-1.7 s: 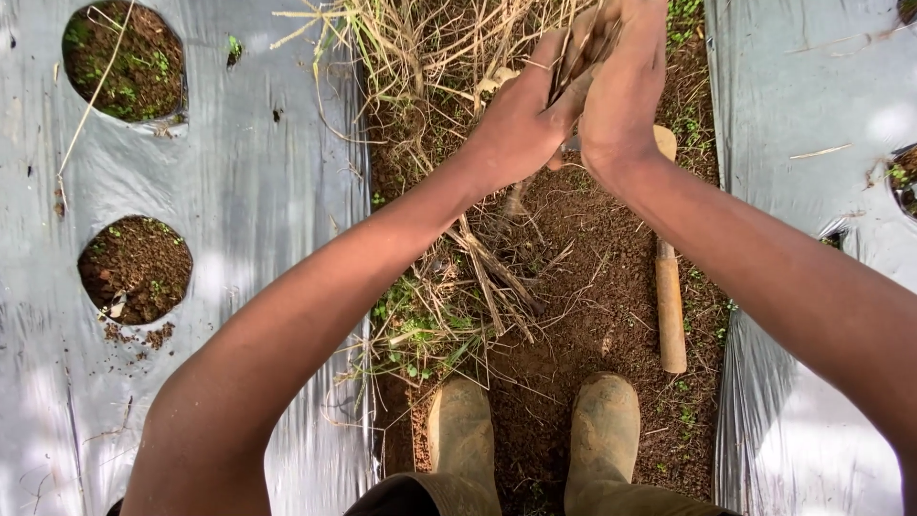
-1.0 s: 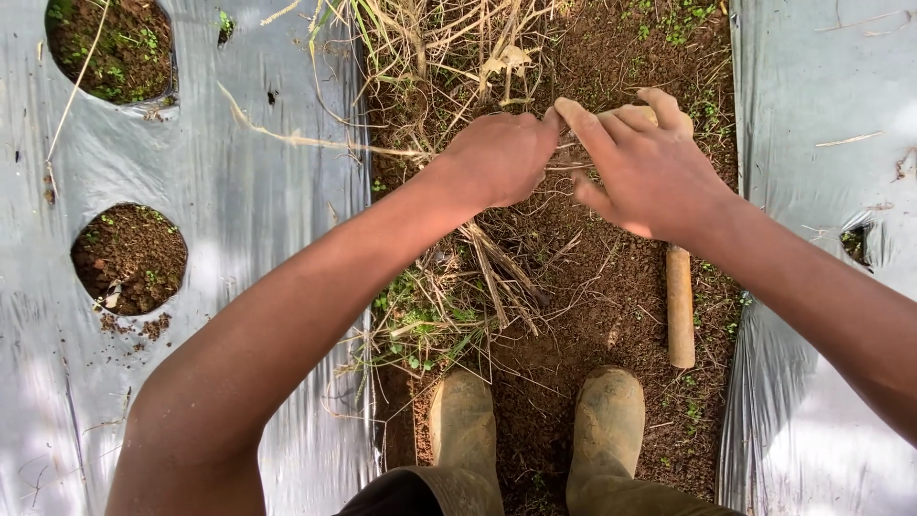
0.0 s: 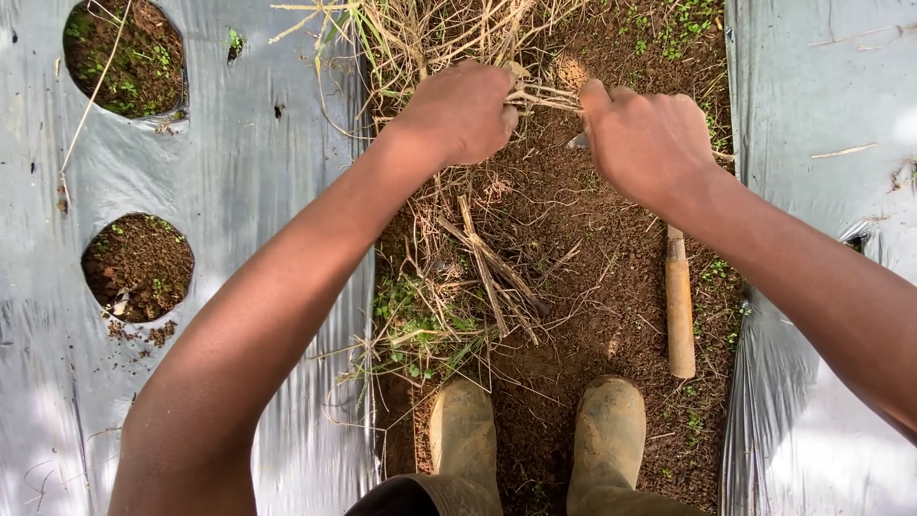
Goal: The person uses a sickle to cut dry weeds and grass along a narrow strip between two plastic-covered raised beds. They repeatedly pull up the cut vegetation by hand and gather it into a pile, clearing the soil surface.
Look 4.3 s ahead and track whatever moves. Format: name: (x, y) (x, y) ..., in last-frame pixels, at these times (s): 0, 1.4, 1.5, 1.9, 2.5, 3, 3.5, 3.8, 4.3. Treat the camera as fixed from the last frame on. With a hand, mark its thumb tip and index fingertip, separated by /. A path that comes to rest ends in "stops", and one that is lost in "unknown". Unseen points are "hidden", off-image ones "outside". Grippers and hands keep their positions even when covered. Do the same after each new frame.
small bundle of dry stems: (552, 97) (498, 178) (502, 186) (495, 192) (495, 192) hidden hidden hidden hidden
branched dry plant stalk: (418, 54) (418, 54) (418, 54) (418, 54) (418, 54) (426, 51) (416, 52) (421, 33) (410, 20)
tangled heap of dry grass: (458, 32) (458, 32) (458, 32) (458, 32) (470, 58) (454, 53) (451, 47) (462, 18) outside
left hand: (521, 124)/(516, 89) (497, 179)/(479, 169) (489, 185)/(463, 165) (483, 165)/(488, 148) (487, 145)/(472, 133) (434, 69)/(420, 63) (433, 86)/(404, 63) (451, 67)/(412, 0) (480, 69)/(442, 47)
right hand: (605, 123)/(605, 123) (512, 195)/(519, 173) (518, 204)/(528, 184) (514, 214)/(520, 173) (490, 192)/(532, 150) (477, 256)/(453, 218) (506, 212)/(525, 169) (495, 239)/(506, 205) (574, 178)/(551, 176)

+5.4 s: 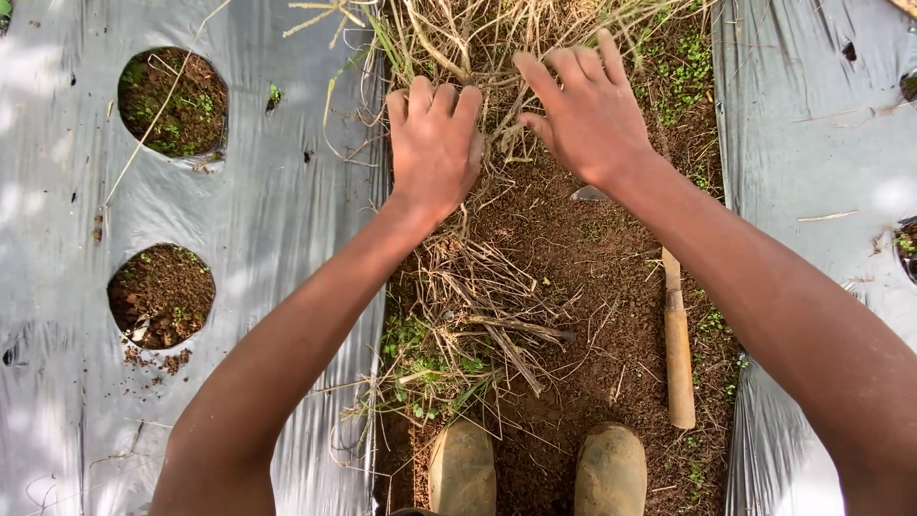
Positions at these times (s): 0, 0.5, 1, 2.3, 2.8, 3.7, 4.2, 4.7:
branched dry plant stalk: (456, 69) (455, 69) (402, 68) (393, 86) (388, 80) (393, 92) (394, 78) (321, 49)
tangled heap of dry grass: (509, 40) (509, 40) (509, 40) (509, 40) (509, 40) (509, 40) (509, 40) (489, 48)
thin dry stems: hidden (644, 145) (593, 236) (500, 299) (506, 295) hidden hidden hidden
left hand: (468, 127)/(469, 105) (471, 120)/(483, 114) (421, 113)/(424, 102) (413, 116)/(385, 88) (414, 114)/(390, 81) (415, 109)/(401, 86) (428, 128)/(404, 94) (335, 88)/(317, 85)
right hand: (516, 116)/(521, 59) (531, 107)/(525, 123) (534, 169)/(527, 163) (503, 284)/(515, 261) (468, 171)/(498, 149) (465, 241)/(471, 199) (488, 210)/(477, 189) (534, 101)/(521, 72)

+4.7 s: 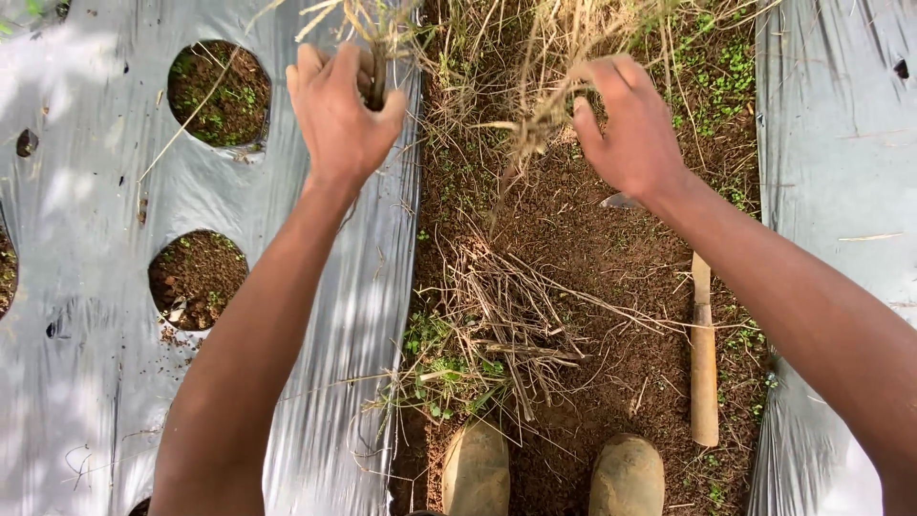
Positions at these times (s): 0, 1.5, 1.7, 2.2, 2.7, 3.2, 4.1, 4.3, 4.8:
branched dry plant stalk: (375, 50) (272, 69) (273, 40) (310, 82) (409, 85) (320, 122) (302, 115) (296, 115) (330, 93)
tangled heap of dry grass: (559, 57) (584, 60) stops
left hand: (383, 89)/(367, 85) (237, 108)/(212, 133) (241, 81)/(218, 105) (264, 118)/(252, 126) (406, 93)/(409, 31) (550, 139)/(543, 145) (483, 70)/(496, 68) (483, 80)/(509, 78) (555, 115)/(550, 108)
right hand: (581, 109)/(570, 79) outside (701, 45)/outside (673, 118)/(695, 73) (636, 126)/(644, 119) (610, 149)/(615, 147) (576, 197)/(561, 200) (591, 188)/(575, 171) (600, 140)/(597, 140)

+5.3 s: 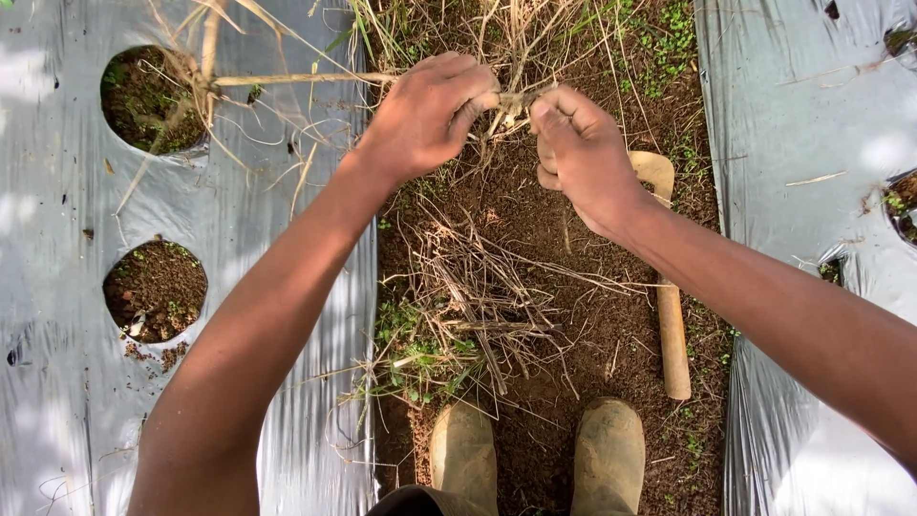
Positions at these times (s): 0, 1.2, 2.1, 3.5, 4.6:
branched dry plant stalk: (251, 80) (275, 125) (278, 84) (418, 75) (398, 66)
left hand: (471, 95)/(478, 109) (452, 88)/(470, 77) (506, 150)/(523, 157) (437, 116)/(390, 68) (413, 81)/(361, 66)
right hand: (537, 115)/(534, 135) (514, 285)/(537, 251) (529, 189)/(545, 162) (623, 97)/(649, 91) (650, 103)/(645, 96)

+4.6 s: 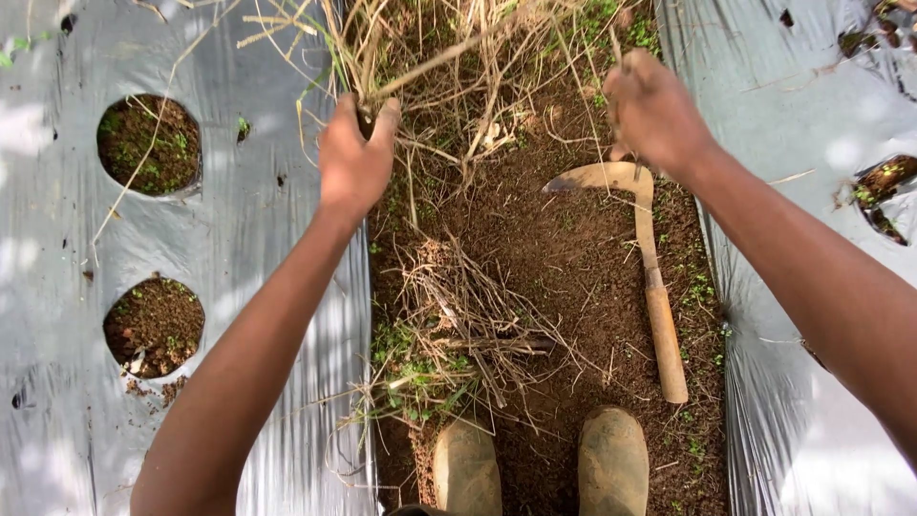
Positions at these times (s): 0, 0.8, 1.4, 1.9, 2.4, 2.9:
branched dry plant stalk: (380, 89) (437, 95) (461, 111) (467, 114) (412, 97) (407, 96)
short dry stick: (623, 100) (500, 284) hidden hidden hidden hidden
short dry stick: hidden hidden hidden hidden (517, 132) (554, 226)
left hand: (393, 102)/(346, 92) (429, 122)/(421, 86) (450, 132)/(438, 150) (458, 147)/(445, 157) (423, 121)/(431, 134) (402, 121)/(400, 136)
right hand: (617, 107)/(612, 101) (500, 318)/(506, 278) (536, 125)/(567, 137) (546, 137)/(561, 156) (505, 136)/(515, 185) (544, 222)/(535, 228)

